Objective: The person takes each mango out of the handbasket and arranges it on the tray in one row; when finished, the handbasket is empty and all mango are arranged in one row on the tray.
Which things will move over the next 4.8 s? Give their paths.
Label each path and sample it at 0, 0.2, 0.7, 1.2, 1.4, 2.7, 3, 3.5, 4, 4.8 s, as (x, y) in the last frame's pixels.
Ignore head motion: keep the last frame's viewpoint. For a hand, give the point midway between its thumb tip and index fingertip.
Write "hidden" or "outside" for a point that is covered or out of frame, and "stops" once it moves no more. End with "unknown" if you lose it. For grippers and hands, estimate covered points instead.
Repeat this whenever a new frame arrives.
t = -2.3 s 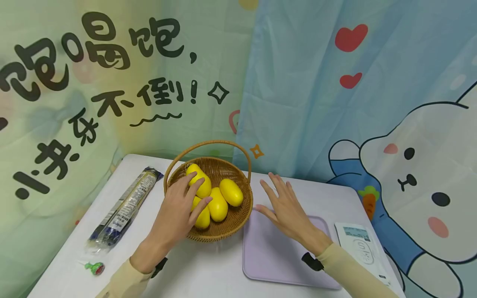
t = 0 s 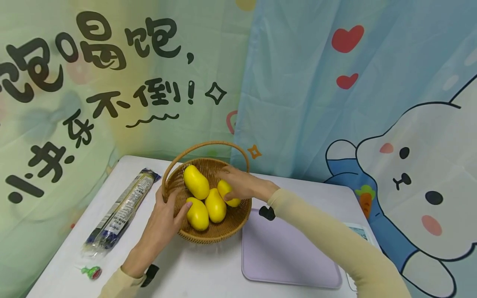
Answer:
yellow mango: (228, 194) (228, 193) (225, 195) (225, 195) (224, 193) (263, 192) (269, 195) (264, 216) (258, 232) (262, 232)
right hand: (224, 187) (225, 189) (228, 195) (228, 195) (227, 194) (264, 192) (269, 195) (264, 215) (259, 227) (265, 228)

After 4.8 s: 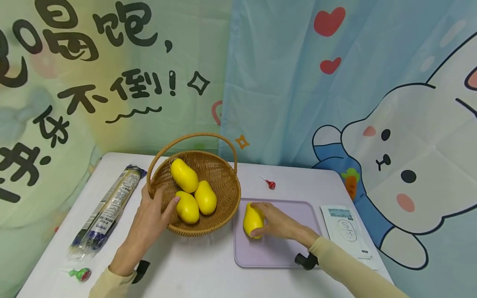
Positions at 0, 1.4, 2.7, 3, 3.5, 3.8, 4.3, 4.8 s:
right hand: (256, 216) (238, 178) (194, 170) (191, 171) (186, 176) (184, 177) (185, 179) (188, 179)

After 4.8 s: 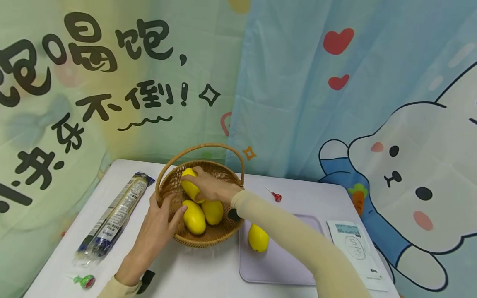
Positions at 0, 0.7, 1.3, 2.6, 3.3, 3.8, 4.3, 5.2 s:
yellow mango: (192, 185) (203, 188) (237, 184) (296, 207) (284, 232) (279, 235) (279, 235) (278, 239)
right hand: (195, 188) (206, 193) (238, 187) (296, 204) (284, 225) (278, 228) (279, 228) (291, 196)

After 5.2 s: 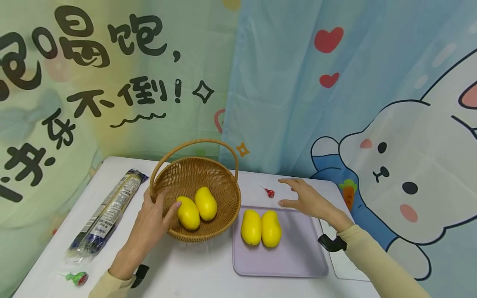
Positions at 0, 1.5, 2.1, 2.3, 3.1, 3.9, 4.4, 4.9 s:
yellow mango: (206, 204) (206, 204) (206, 204) (206, 205) (205, 204) (207, 189) (206, 191) (234, 190)
right hand: (283, 191) (209, 182) (206, 194) (206, 197) (204, 202) (208, 191) (208, 194) (236, 193)

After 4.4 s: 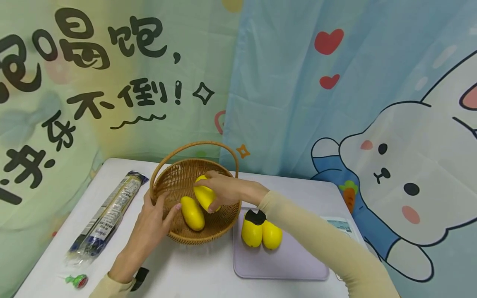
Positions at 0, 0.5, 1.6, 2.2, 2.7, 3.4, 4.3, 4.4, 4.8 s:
yellow mango: (206, 193) (236, 191) (299, 202) (295, 221) (293, 225) (293, 225) (289, 233) stops
right hand: (208, 196) (236, 195) (296, 203) (292, 220) (289, 225) (289, 226) (290, 203) (286, 200) (262, 191)

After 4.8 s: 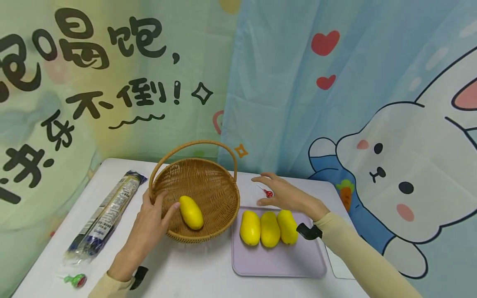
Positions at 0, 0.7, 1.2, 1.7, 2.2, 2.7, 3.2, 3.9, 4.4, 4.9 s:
yellow mango: (191, 213) (191, 213) (191, 213) (191, 212) (187, 215) (188, 212) (195, 198) (220, 189) (255, 192) (298, 201)
right hand: (260, 190) (215, 186) (195, 188) (192, 202) (187, 211) (188, 209) (196, 198) (220, 190) (256, 193) (297, 200)

